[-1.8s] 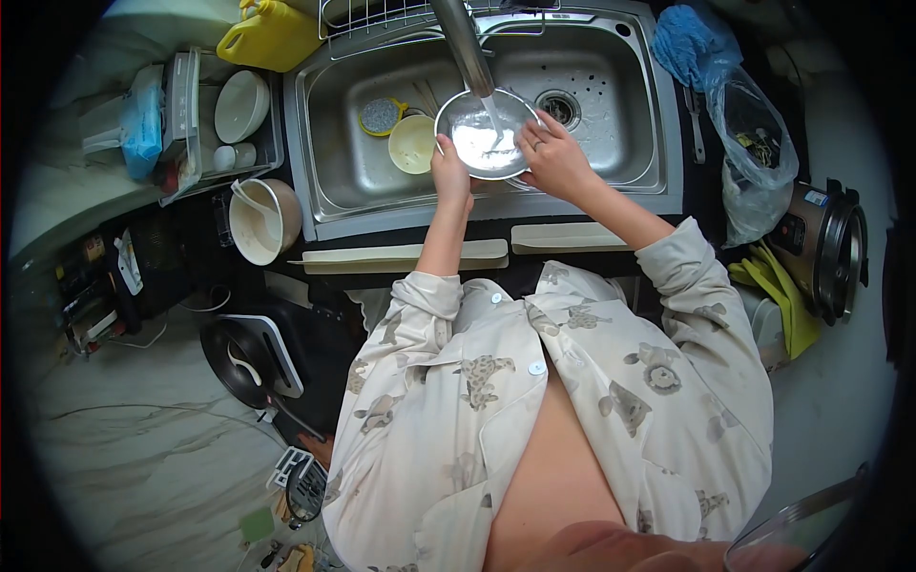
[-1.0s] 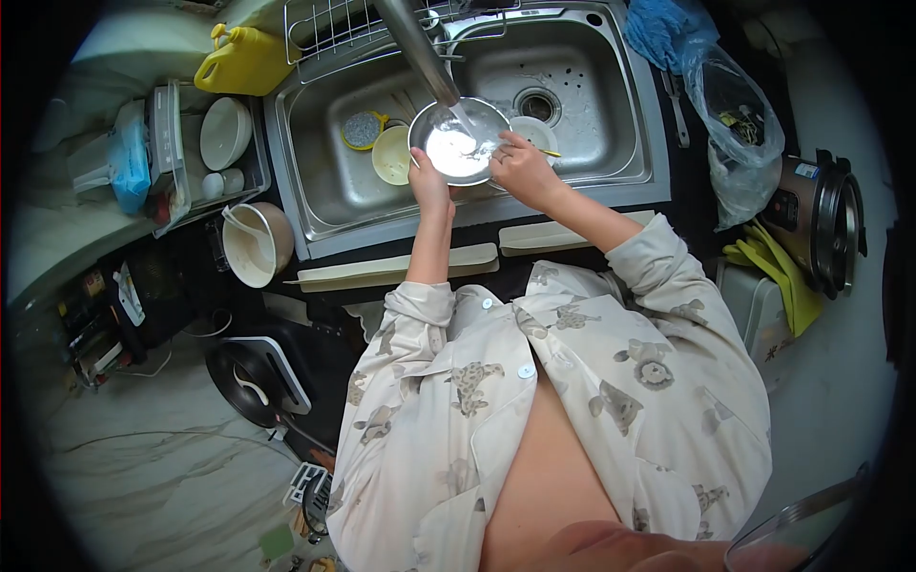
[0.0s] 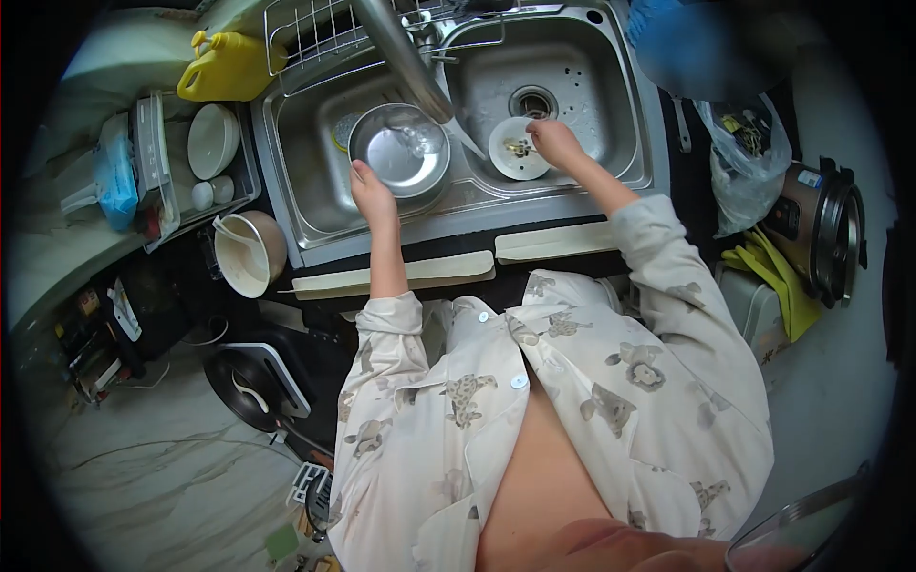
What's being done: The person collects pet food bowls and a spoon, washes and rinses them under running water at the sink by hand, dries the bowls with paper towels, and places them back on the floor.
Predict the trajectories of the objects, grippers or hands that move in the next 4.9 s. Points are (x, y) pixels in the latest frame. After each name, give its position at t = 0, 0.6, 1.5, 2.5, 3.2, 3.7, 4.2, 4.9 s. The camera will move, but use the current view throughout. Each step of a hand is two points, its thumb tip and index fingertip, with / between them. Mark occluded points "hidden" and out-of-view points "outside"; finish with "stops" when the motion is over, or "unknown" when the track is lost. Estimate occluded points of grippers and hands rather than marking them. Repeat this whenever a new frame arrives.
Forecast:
stainless steel pet bowl: (399, 150) (401, 160) (396, 162) (480, 134) (490, 147) (462, 132) (480, 135) (469, 131)
left hand: (357, 162)/(372, 158) (356, 177)/(372, 170) (357, 179)/(370, 174) (453, 153)/(444, 144) (450, 143)/(446, 141) (450, 161)/(429, 131) (464, 163)/(443, 127) (452, 146)/(435, 126)
right hand: (530, 137)/(526, 132) (505, 161)/(510, 154) (478, 163)/(486, 168) (517, 133)/(520, 113) (506, 130)/(515, 115) (499, 132)/(489, 100) (486, 120)/(505, 96) (473, 139)/(504, 94)

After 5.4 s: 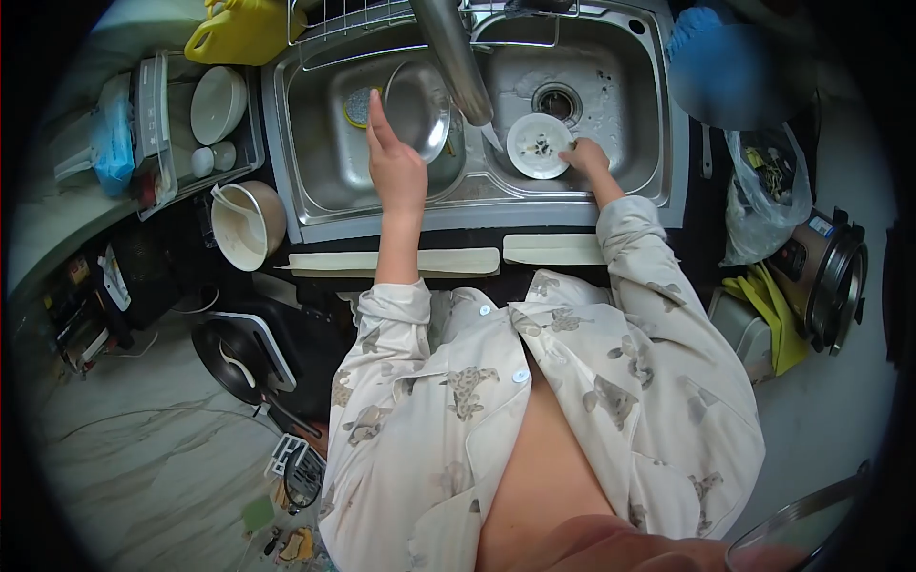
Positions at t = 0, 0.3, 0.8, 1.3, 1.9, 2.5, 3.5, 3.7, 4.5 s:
stainless steel pet bowl: (415, 114) (420, 143) (365, 210) (402, 220) (575, 154) (538, 155) stops
white paw-print pet bowl: (540, 146) (549, 145) (563, 134) (558, 134) (545, 106) (487, 150) (488, 142) (487, 142) (468, 130)
small gold spoon: hidden (566, 131) (598, 118) (593, 123) (588, 106) hidden hidden hidden (513, 123)
left hand: (398, 141)/(379, 98) (399, 163)/(398, 123) (368, 205)/(359, 173) (382, 203)/(393, 181) (553, 160)/(554, 142) (481, 176)/(470, 147) (475, 168)/(452, 124) (474, 170)/(450, 126) (462, 168)/(423, 129)
right hand: (562, 153)/(575, 144) (570, 139)/(573, 136) (595, 129)/(599, 132) (592, 133)/(593, 136) (578, 113)/(574, 108) (530, 150)/(541, 138) (500, 120)/(507, 116) (497, 124)/(506, 113) (486, 141)/(496, 115)

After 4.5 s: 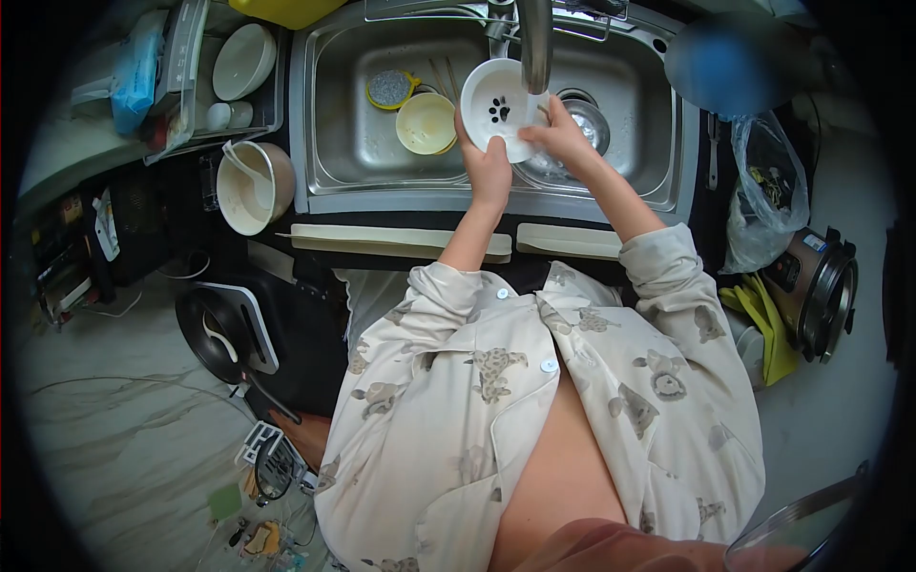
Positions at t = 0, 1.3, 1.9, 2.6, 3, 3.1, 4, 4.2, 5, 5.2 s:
white paw-print pet bowl: (505, 110) (517, 114) (509, 108) (526, 111) (527, 111) (524, 110) (545, 122) (549, 111) (525, 120) (534, 125)
small gold spoon: (545, 112) hidden (549, 110) (539, 123) (539, 123) hidden hidden hidden (592, 118) (564, 113)
left hand: (498, 142)/(465, 100) (501, 139)/(488, 92) (496, 138)/(473, 92) (508, 136)/(493, 90) (509, 134)/(494, 90) (509, 133)/(492, 92) (515, 117)/(512, 121) (529, 126)/(518, 107) (507, 133)/(505, 113) (516, 137)/(515, 117)
right hand: (520, 124)/(530, 103) (518, 132)/(537, 107) (551, 111)/(557, 106) (532, 131)/(542, 129) (533, 130)/(543, 129) (531, 131)/(543, 131) (572, 132)/(573, 121) (574, 128)/(576, 116) (583, 116)/(580, 127) (558, 106)/(560, 105)

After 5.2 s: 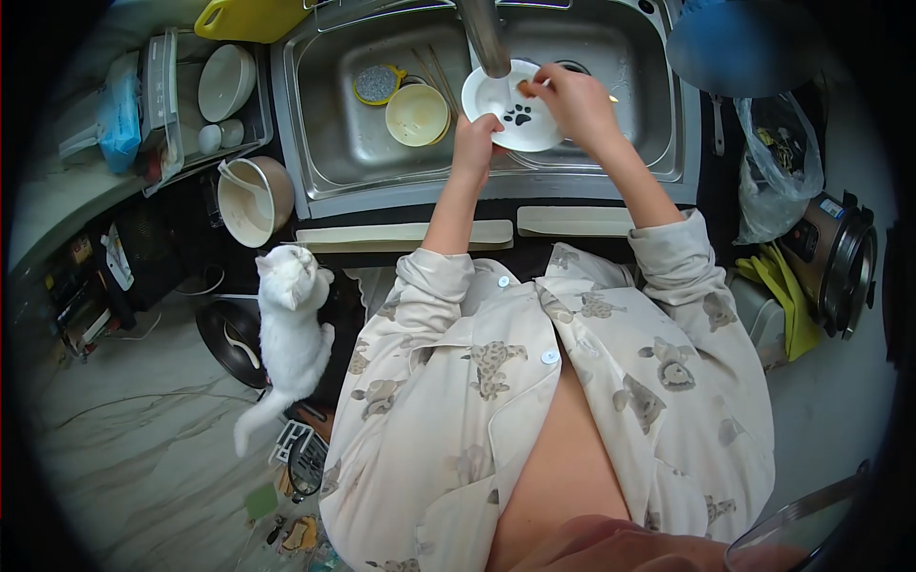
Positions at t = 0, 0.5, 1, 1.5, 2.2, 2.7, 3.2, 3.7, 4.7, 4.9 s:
white paw-print pet bowl: (515, 106) (518, 106) (508, 103) (510, 100) (533, 95) (519, 98) (530, 98) (535, 98) stops
left hand: (497, 122)/(495, 100) (501, 124)/(502, 100) (496, 125)/(482, 90) (496, 118)/(486, 88) (498, 81)/(494, 89) (488, 93)/(478, 77) (506, 87)/(487, 76) (522, 82)/(505, 66) (526, 90)/(519, 69) (525, 84)/(515, 72)
right hand: (535, 84)/(540, 82) (504, 91)/(508, 89) (517, 84)/(533, 89) (500, 100)/(510, 87) (556, 96)/(558, 88) (531, 89)/(532, 96) (547, 90)/(556, 86) (564, 90)/(571, 90) (572, 86)/(578, 82) (569, 87)/(577, 85)

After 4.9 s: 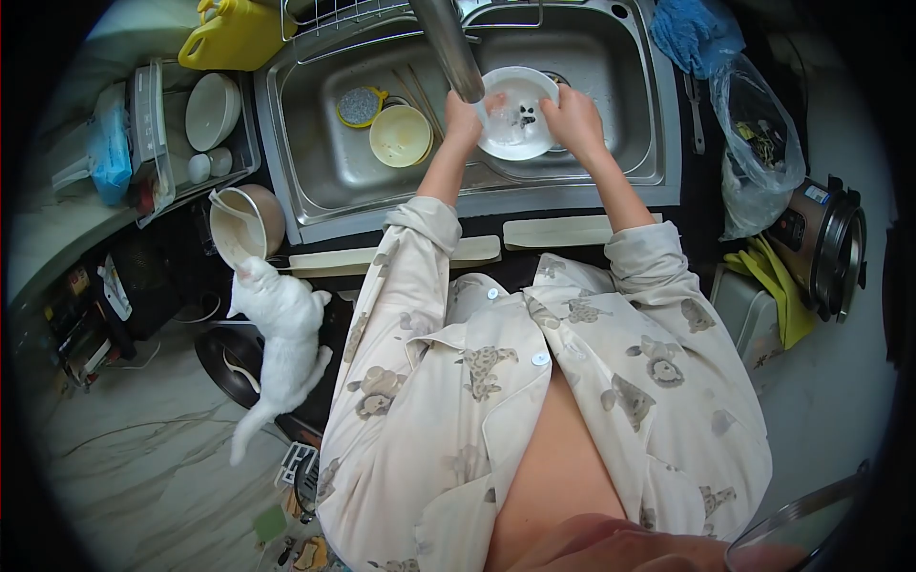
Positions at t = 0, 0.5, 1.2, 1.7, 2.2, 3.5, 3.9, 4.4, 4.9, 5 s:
white paw-print pet bowl: (517, 113) (530, 97) (515, 96) (507, 96) (512, 109) (500, 114) (509, 113) (503, 112) (511, 108) (510, 104)
left hand: (502, 101)/(492, 89) (500, 104)/(496, 80) (496, 111)/(470, 78) (482, 111)/(463, 77) (487, 107)/(476, 76) (480, 112)/(465, 85) (493, 122)/(474, 89) (479, 119)/(467, 91) (472, 89)/(481, 94) (472, 86)/(481, 89)
right hand: (546, 101)/(553, 98) (563, 91)/(571, 90) (538, 107)/(540, 100) (523, 96)/(531, 99) (514, 91)/(536, 82) (513, 107)/(519, 96) (523, 103)/(530, 94) (510, 110)/(531, 92) (498, 107)/(518, 64) (495, 103)/(516, 61)

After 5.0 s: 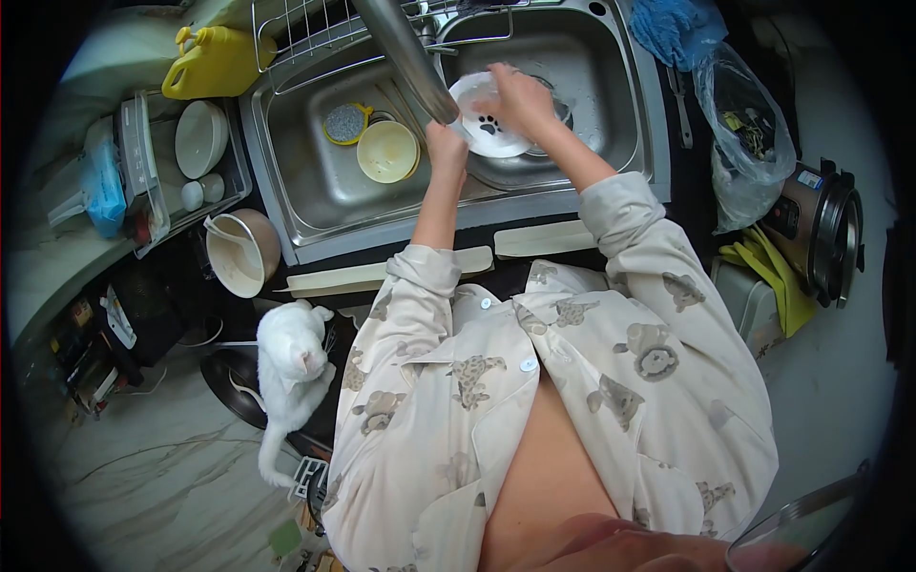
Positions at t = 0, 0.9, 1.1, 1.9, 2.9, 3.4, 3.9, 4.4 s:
stainless steel pet bowl: (542, 122) (542, 122) (542, 122) (542, 122) (542, 122) (542, 122) (535, 117) (559, 94)
white paw-print pet bowl: (491, 114) (479, 127) (479, 129) (468, 119) (502, 136) (504, 146) (489, 140) (515, 122)
small gold spoon: hidden hidden hidden hidden (570, 110) (577, 98) (564, 122) (592, 96)
left hand: (451, 99)/(461, 101) (440, 103)/(450, 110) (442, 104)/(449, 113) (438, 98)/(440, 103) (472, 129)/(465, 128) (480, 129)/(473, 128) (457, 147)/(453, 132) (493, 133)/(496, 118)
right hand: (476, 115)/(494, 70) (477, 136)/(482, 87) (480, 136)/(481, 88) (493, 133)/(487, 89) (505, 113)/(520, 106) (554, 104)/(571, 108) (560, 131)/(564, 137) (590, 104)/(599, 105)

